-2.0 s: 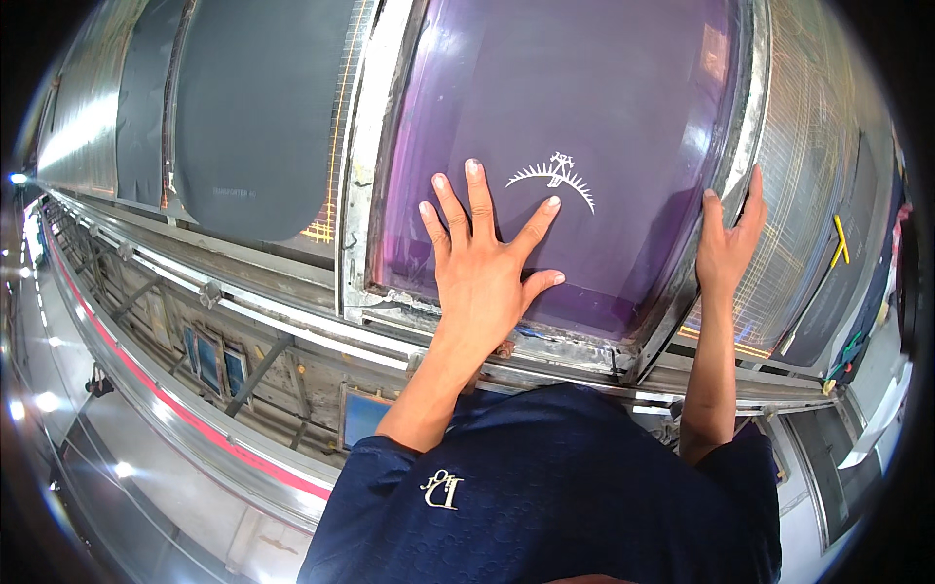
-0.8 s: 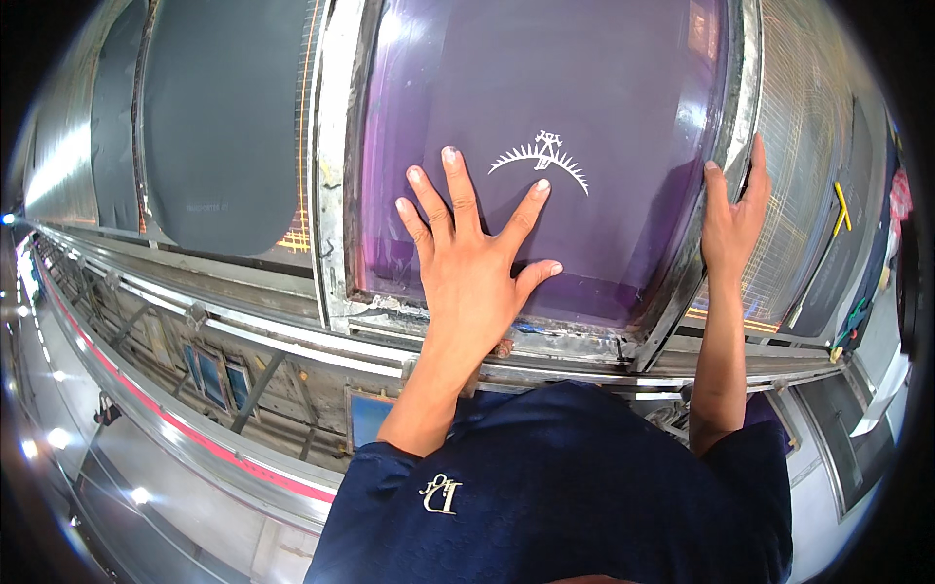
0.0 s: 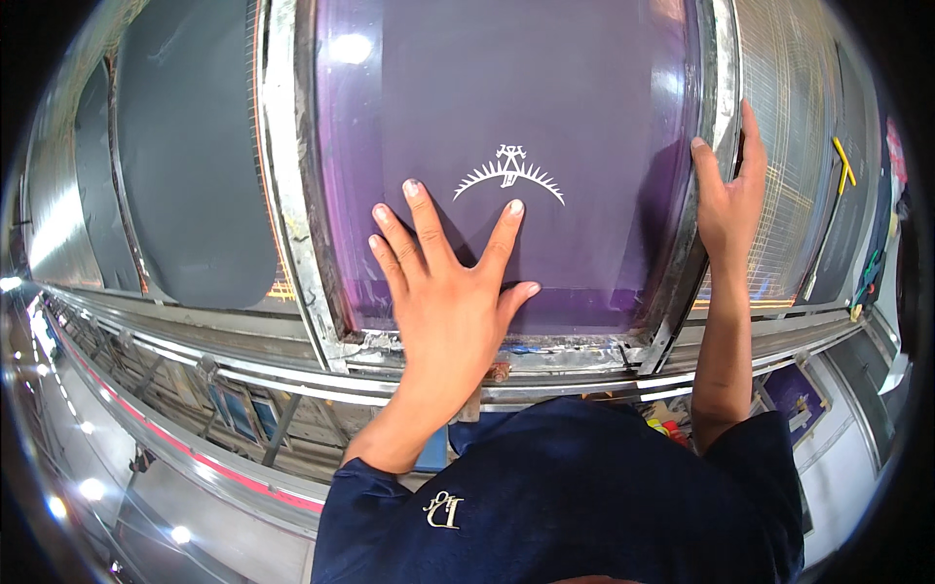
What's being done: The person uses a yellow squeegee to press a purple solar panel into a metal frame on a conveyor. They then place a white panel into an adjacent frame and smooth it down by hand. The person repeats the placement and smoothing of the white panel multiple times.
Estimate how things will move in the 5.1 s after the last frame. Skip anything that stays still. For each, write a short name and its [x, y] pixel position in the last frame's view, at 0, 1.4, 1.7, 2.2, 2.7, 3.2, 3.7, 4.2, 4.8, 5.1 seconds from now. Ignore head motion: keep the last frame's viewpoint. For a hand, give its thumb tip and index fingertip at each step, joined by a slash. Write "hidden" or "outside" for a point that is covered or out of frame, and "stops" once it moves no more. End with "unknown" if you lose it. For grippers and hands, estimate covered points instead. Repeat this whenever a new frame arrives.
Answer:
left hand: [524, 286]/[517, 206] [503, 267]/[505, 204] stops

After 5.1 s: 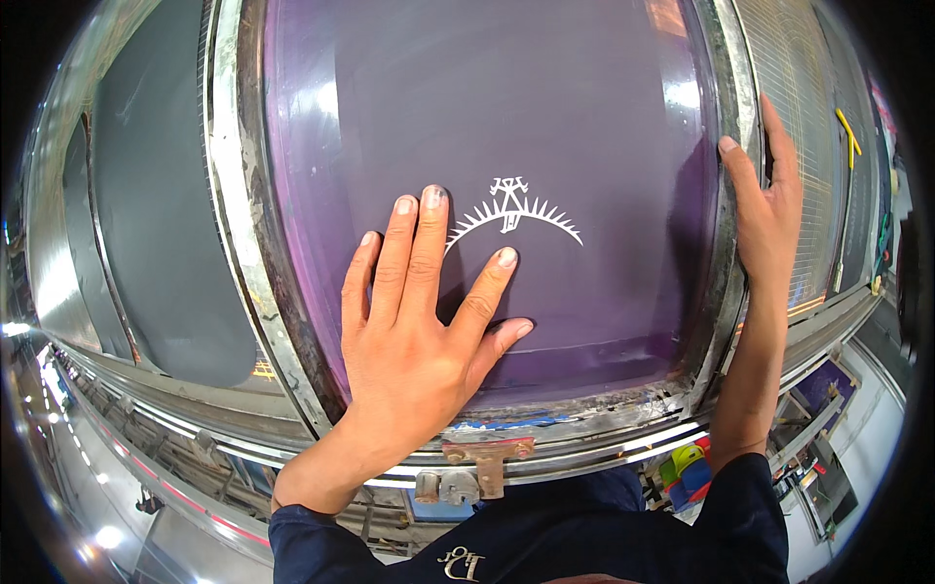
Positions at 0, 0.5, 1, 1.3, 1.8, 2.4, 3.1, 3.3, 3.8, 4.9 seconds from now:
purple printing screen in metal frame: [500, 93] [499, 88] [493, 91] [493, 90] [500, 89] [487, 30] [495, 34] [490, 39] [492, 48] outside
left hand: [510, 326]/[503, 254] [507, 325]/[498, 255] [534, 364]/[553, 280] [504, 357]/[505, 253] [502, 356]/[508, 253] [505, 353]/[503, 244] [550, 13]/outside [554, 34]/outside [559, 36]/outside [306, 296]/[224, 276]
right hand: [729, 138]/[760, 98] [727, 143]/[757, 101] [727, 152]/[755, 107] [730, 145]/[761, 98] [730, 137]/[758, 95] [728, 142]/[764, 93] [707, 195]/[750, 125] [715, 212]/[756, 135] [718, 222]/[759, 145] [731, 188]/[749, 108]

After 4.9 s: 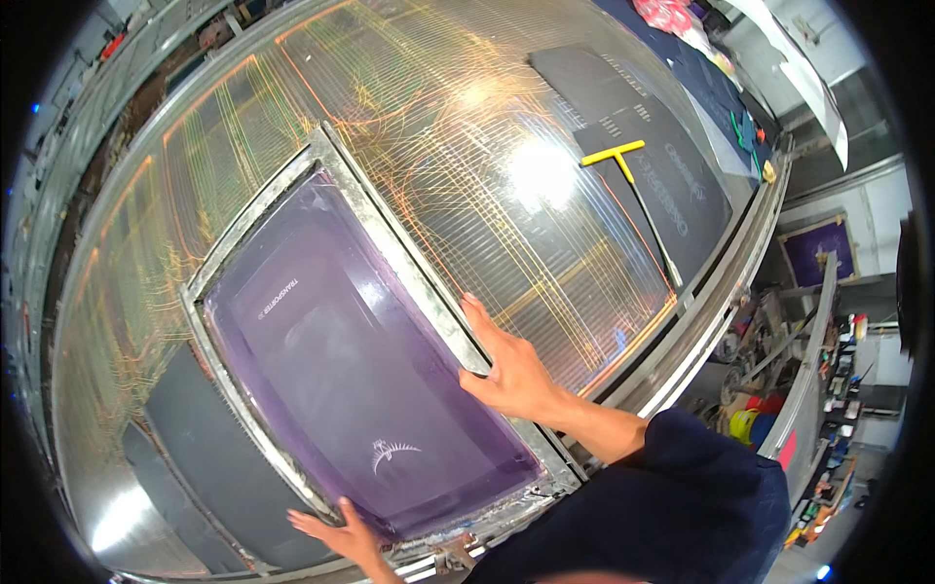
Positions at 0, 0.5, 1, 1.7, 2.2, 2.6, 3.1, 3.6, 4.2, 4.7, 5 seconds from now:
purple printing screen in metal frame: [348, 365] [582, 225] [652, 207] [657, 188] stops
white panel with rounded corners: hidden [357, 395] [357, 395] [357, 395] [359, 386] [341, 401] [344, 404] [353, 385] [354, 375] [350, 378] [355, 384]
left hand: [339, 501]/[295, 505] [534, 403]/[477, 393] [641, 315]/[592, 302] [371, 504]/[344, 499] [381, 514]/[373, 514] [372, 530]/[374, 535] [357, 515]/[360, 524] [369, 515]/[370, 527] [378, 528]/[379, 536] stops
right hand: [470, 377]/[471, 306] [674, 181]/[667, 143] [694, 173]/[693, 149] [525, 431]/[519, 402] [521, 434]/[532, 431] [514, 432]/[516, 426] [513, 446]/[513, 439] [521, 424]/[528, 427] [531, 435]/[541, 438] [538, 444]/[547, 445] [540, 447]/[550, 447]

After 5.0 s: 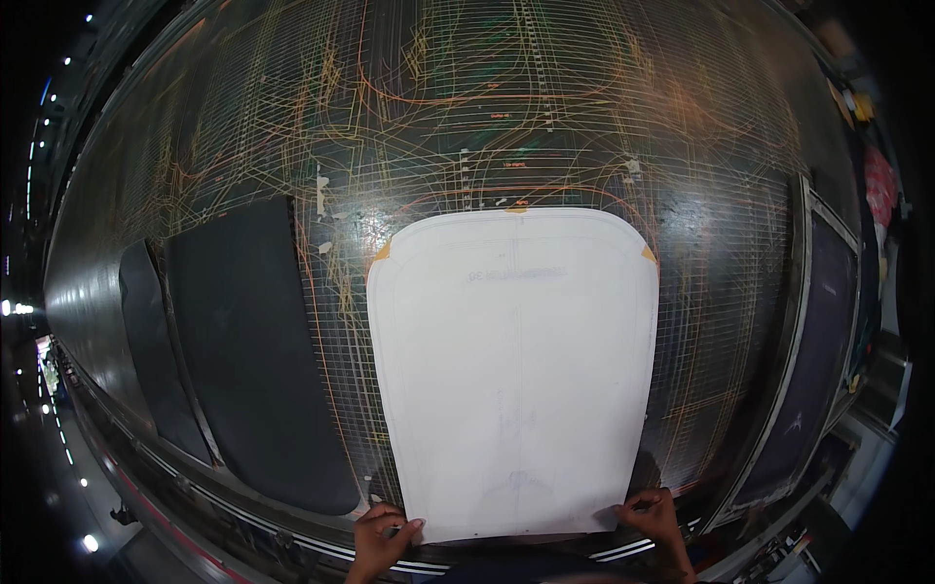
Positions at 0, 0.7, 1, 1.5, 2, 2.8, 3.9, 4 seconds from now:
white panel with rounded corners: [516, 380] [518, 367] stops
left hand: [419, 521]/[411, 524] [414, 512]/[408, 521] [413, 511]/[408, 521] [408, 511]/[403, 519] [409, 505]/[400, 517] [424, 503]/[420, 512] stops
right hand: [614, 508]/[620, 510] [617, 496]/[619, 497] [617, 496]/[619, 499] [612, 496]/[615, 498] [613, 489]/[613, 493] [635, 478]/[638, 481] [627, 482]/[630, 485] [626, 482]/[629, 484]

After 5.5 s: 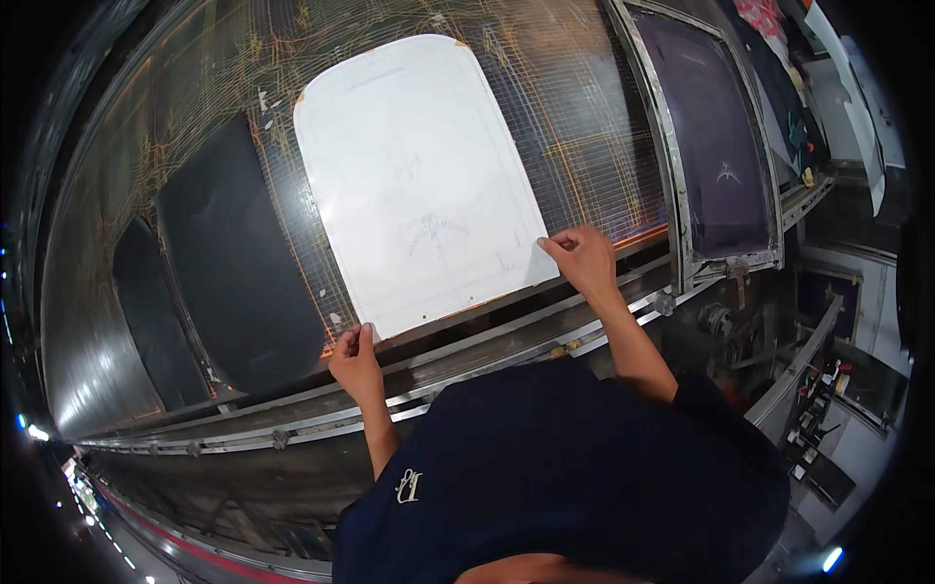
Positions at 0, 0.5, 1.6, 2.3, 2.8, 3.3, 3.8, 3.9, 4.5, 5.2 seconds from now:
left hand: [363, 326]/[362, 328] [367, 315]/[362, 317] [378, 310]/[371, 314] [368, 311]/[361, 316] [369, 311]/[366, 318] [371, 311]/[366, 316] [366, 310]/[365, 319] [365, 310]/[364, 318] [367, 310]/[362, 314] [378, 310]/[373, 316]
right hand: [542, 243]/[553, 245] [541, 232]/[553, 236] [550, 224]/[566, 226] [541, 230]/[555, 232] [542, 231]/[556, 234] [544, 231]/[558, 233] [542, 230]/[558, 231] [541, 230]/[557, 233] [543, 228]/[557, 230] [551, 223]/[567, 227]

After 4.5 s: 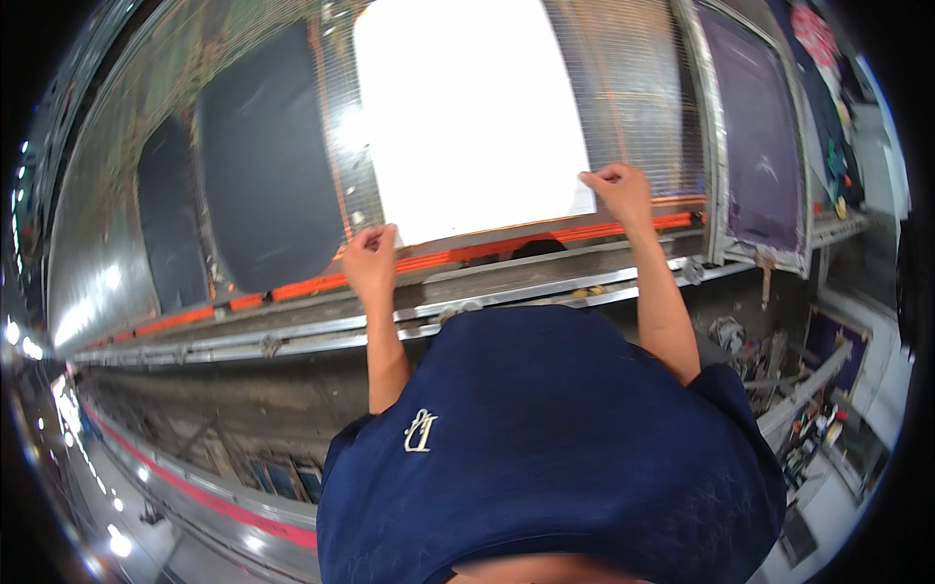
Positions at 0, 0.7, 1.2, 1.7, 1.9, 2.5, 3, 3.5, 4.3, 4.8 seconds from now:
purple printing screen in metal frame: [757, 124] [757, 124] [757, 124] [757, 124] [757, 124] [757, 124] [757, 124] [734, 123] [735, 133] [736, 136]
left hand: [390, 226]/[384, 232] [401, 227]/[395, 233] [407, 217]/[397, 211] [497, 64]/[484, 37] [492, 30]/[472, 2] [490, 32]/[469, 3] [510, 174]/[484, 140] [504, 173]/[467, 159] [514, 196]/[483, 180] [511, 196]/[482, 181]
right hand: [583, 177]/[596, 184] [591, 175]/[606, 184] [570, 178]/[578, 150] [509, 192]/[504, 149] [509, 197]/[504, 154] [507, 193]/[501, 150] [629, 167]/[621, 143] [791, 198]/[798, 184] [795, 201]/[808, 198] [795, 200]/[808, 196]

